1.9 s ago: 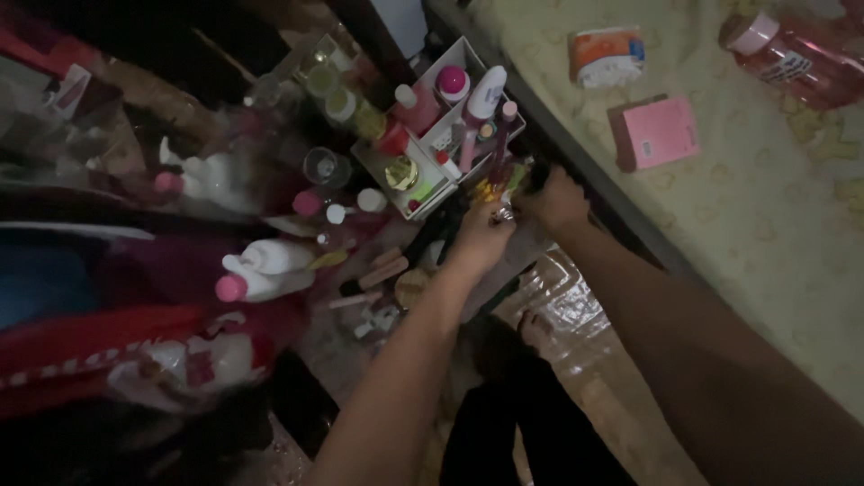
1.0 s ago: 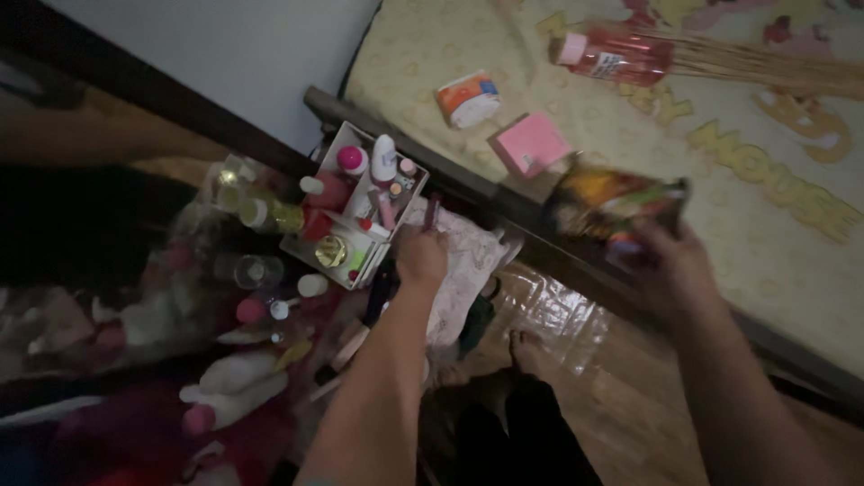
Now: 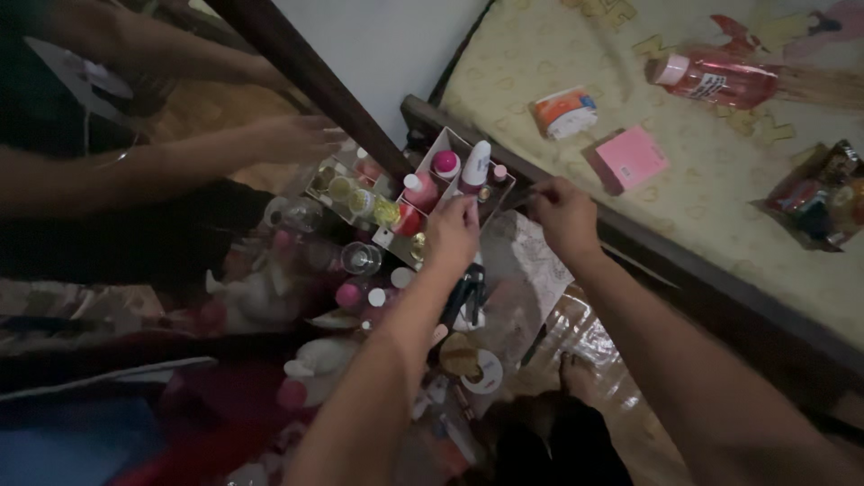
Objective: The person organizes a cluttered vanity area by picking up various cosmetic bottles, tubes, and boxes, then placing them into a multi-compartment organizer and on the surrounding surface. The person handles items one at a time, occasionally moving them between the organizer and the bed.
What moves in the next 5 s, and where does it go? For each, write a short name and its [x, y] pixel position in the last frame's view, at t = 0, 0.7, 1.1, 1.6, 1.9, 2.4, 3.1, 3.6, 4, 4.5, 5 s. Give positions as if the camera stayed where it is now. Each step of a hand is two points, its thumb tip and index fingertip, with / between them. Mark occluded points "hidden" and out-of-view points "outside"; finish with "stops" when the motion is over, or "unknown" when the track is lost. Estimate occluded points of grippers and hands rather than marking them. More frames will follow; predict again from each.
pale pink lip gloss tube: hidden hidden [498, 213] [546, 217] [543, 223] [500, 209] [485, 224] [474, 236] hidden hidden hidden
square peach lip tint: hidden hidden hidden [499, 303] [499, 303] hidden hidden hidden [520, 229] [521, 229] [507, 224]
left hand: [474, 207]/[471, 196] [477, 209]/[469, 195] [495, 209]/[493, 193] [504, 213]/[513, 202] [496, 208]/[497, 209] [475, 207]/[472, 197] [473, 211]/[479, 203] [460, 222]/[466, 214] [485, 259]/[484, 253] [477, 244]/[472, 236] [470, 236]/[478, 227]
right hand: [534, 197]/[537, 191] [521, 194]/[526, 180] [510, 232]/[510, 218] [555, 226]/[557, 216] [554, 229]/[558, 218] [500, 212]/[516, 201] [502, 242]/[497, 227] [519, 291]/[521, 279] [529, 238]/[523, 233] [523, 249]/[520, 229] [500, 240]/[513, 235]

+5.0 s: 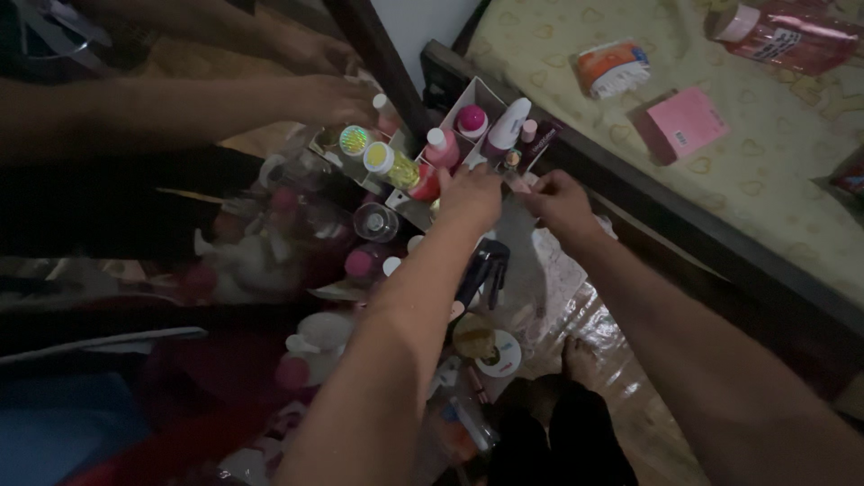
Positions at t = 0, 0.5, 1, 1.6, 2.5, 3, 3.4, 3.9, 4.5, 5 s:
square peach lip tint: [524, 184] [520, 195] [502, 193] [497, 242] stops
nude peach lip gloss tube: hidden hidden hidden hidden hidden hidden [514, 316] [541, 240] [530, 215] [544, 217]
left hand: [487, 194]/[495, 185] [490, 195]/[501, 179] [501, 192]/[501, 172] [480, 238]/[486, 233] [448, 335]/[431, 329] [453, 343]/[437, 333] [514, 311]/[512, 294] [498, 242]/[496, 221] [502, 209]/[489, 209] [496, 187]/[494, 182]
right hand: [520, 199]/[534, 194] [524, 211]/[530, 204] [523, 204]/[523, 193] [537, 244]/[542, 233] [552, 303]/[551, 293] [549, 299]/[547, 290] [522, 300]/[516, 282] [551, 236]/[566, 223] [531, 215]/[545, 206] [547, 207]/[562, 204]

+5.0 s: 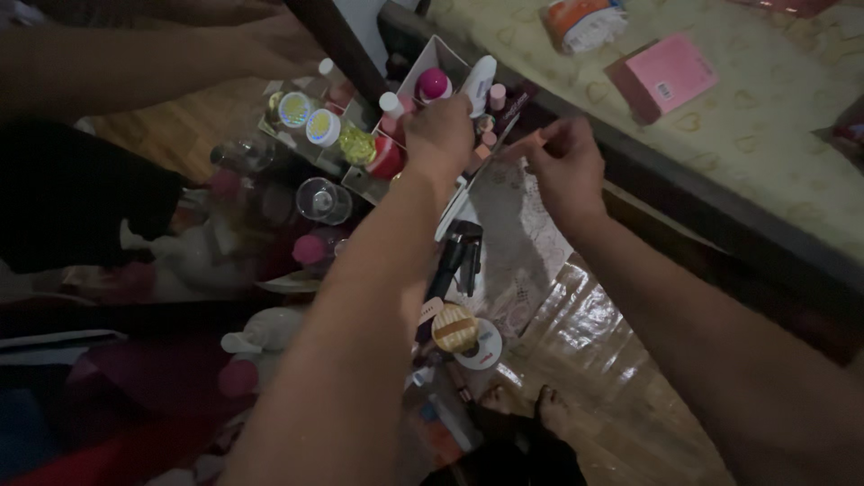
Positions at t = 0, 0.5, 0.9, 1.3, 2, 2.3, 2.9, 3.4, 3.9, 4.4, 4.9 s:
nude peach lip gloss tube: [522, 146] [511, 154] [496, 151] [479, 158] [473, 187] stops
black hair straightener: [458, 261] [458, 261] [458, 261] [458, 261] [470, 248] [471, 258] [618, 205] [829, 123] stops
thin brown makeup pencil: [427, 238] [427, 238] [427, 238] [427, 238] [427, 238] [427, 238] [427, 238] [427, 238] [454, 230] [502, 213] [531, 126]
left hand: [468, 124]/[466, 119] [506, 155]/[476, 129] [470, 145]/[469, 130] [464, 139]/[471, 122] [435, 221]/[439, 204] [441, 270]/[448, 260] [488, 274]/[460, 219] [439, 272]/[441, 264] [420, 300]/[429, 284] [443, 280]/[448, 253] [442, 270]/[445, 245]
right hand: [528, 141]/[545, 136] [506, 154]/[519, 151] [485, 155]/[503, 149] [475, 168]/[483, 154] [477, 237]/[494, 217] [488, 250]/[499, 225] [655, 208]/[674, 182] [750, 196]/[758, 183] [498, 250]/[485, 230] [521, 230]/[528, 214] [544, 134]/[563, 117]

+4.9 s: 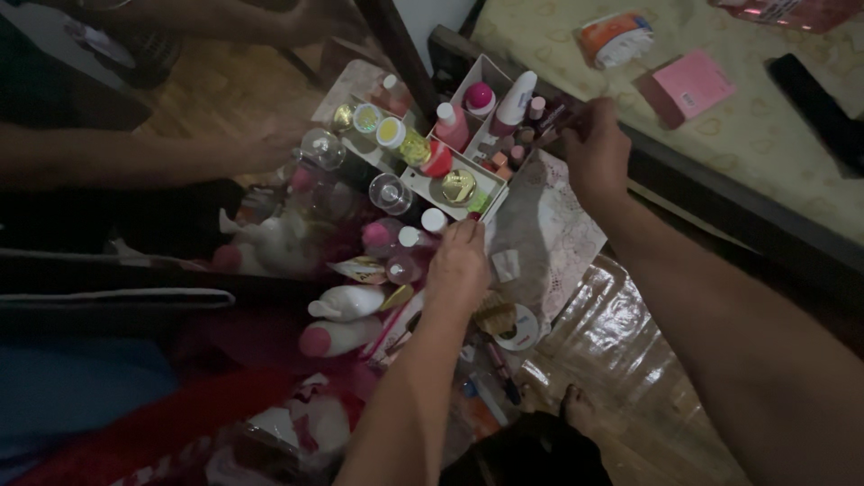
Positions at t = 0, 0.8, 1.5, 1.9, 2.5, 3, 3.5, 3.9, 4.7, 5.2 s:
long light pink makeup pen: hidden hidden hidden [499, 288] [586, 153] [552, 114] [539, 120] [551, 136] stops
left hand: [477, 249]/[480, 227] [471, 267]/[483, 254] [444, 332]/[445, 330] [488, 261]/[480, 236] [480, 258]/[479, 225] [494, 273]/[474, 217] [493, 273]/[476, 218] [490, 275]/[475, 220] [480, 273]/[491, 251] [476, 338]/[470, 332]
right hand: [568, 130]/[585, 114] [550, 154]/[538, 139] [581, 228]/[582, 209] [529, 287]/[516, 272] [612, 150]/[628, 139] [563, 98]/[579, 87] [544, 120]/[552, 87] [563, 147]/[571, 114] [565, 243]/[570, 209] [553, 269]/[548, 248]

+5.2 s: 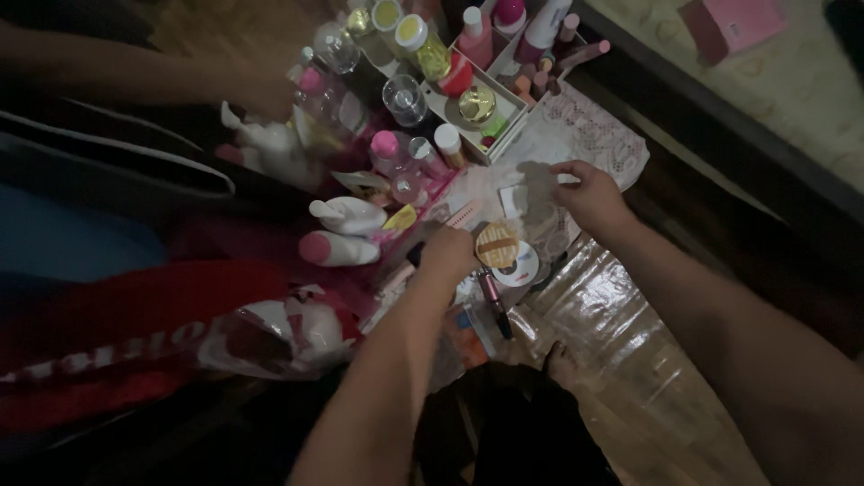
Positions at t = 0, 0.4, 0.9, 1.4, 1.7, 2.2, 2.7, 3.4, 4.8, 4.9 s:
long light pink makeup pen: [583, 55] [583, 55] [583, 55] [583, 55] [583, 55] [583, 55] hidden hidden [554, 47] [555, 42]
rose pink lip tube: [458, 216] [470, 217] [523, 158] outside outside outside outside outside stops
roll-on with magenta cap: [509, 14] [509, 14] [509, 14] hidden hidden hidden [497, 107] hidden hidden hidden
left hand: [468, 256]/[463, 251] [478, 220]/[455, 226] [528, 155]/[520, 163] outside outside outside [508, 98]/[499, 73] [470, 178]/[476, 164] [519, 87]/[518, 70] [519, 88]/[518, 79]
right hand: [555, 192]/[554, 171] [561, 191]/[559, 171] [556, 148]/[549, 139] outside outside outside outside outside [558, 63]/[541, 47] [558, 52]/[547, 41]

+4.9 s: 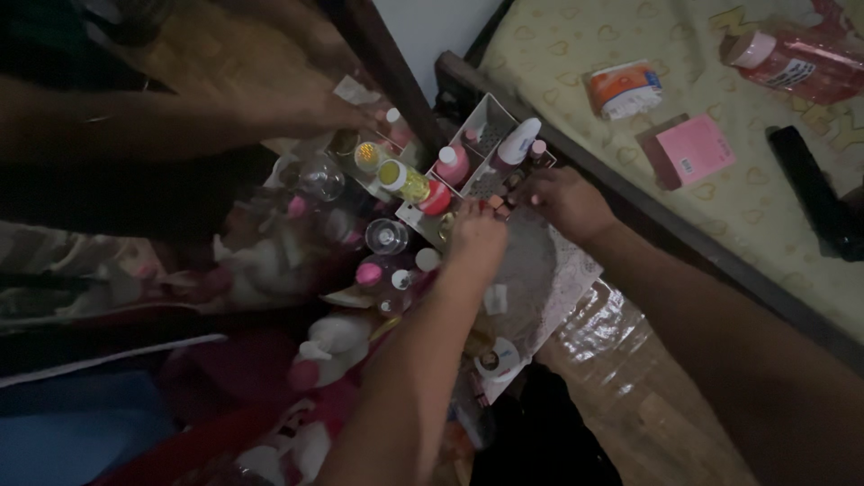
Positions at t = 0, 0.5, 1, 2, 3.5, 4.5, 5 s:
long light pink makeup pen: [527, 200] [529, 109] [480, 113] [500, 113] stops
small red bottle with green cap: hidden hidden hidden [524, 162] [521, 147] [684, 96] [765, 88]
left hand: [495, 231]/[493, 219] [495, 216]/[495, 217] [491, 211]/[490, 214] [493, 212]/[489, 219] [493, 219]/[497, 218] [494, 212]/[495, 213] [500, 222]/[505, 217]
right hand: [529, 208]/[519, 199] [524, 110]/[523, 106] [474, 121]/[483, 109] [534, 146]/[548, 140] [546, 128]/[538, 134] [701, 94]/[708, 96] [529, 230]/[527, 226]

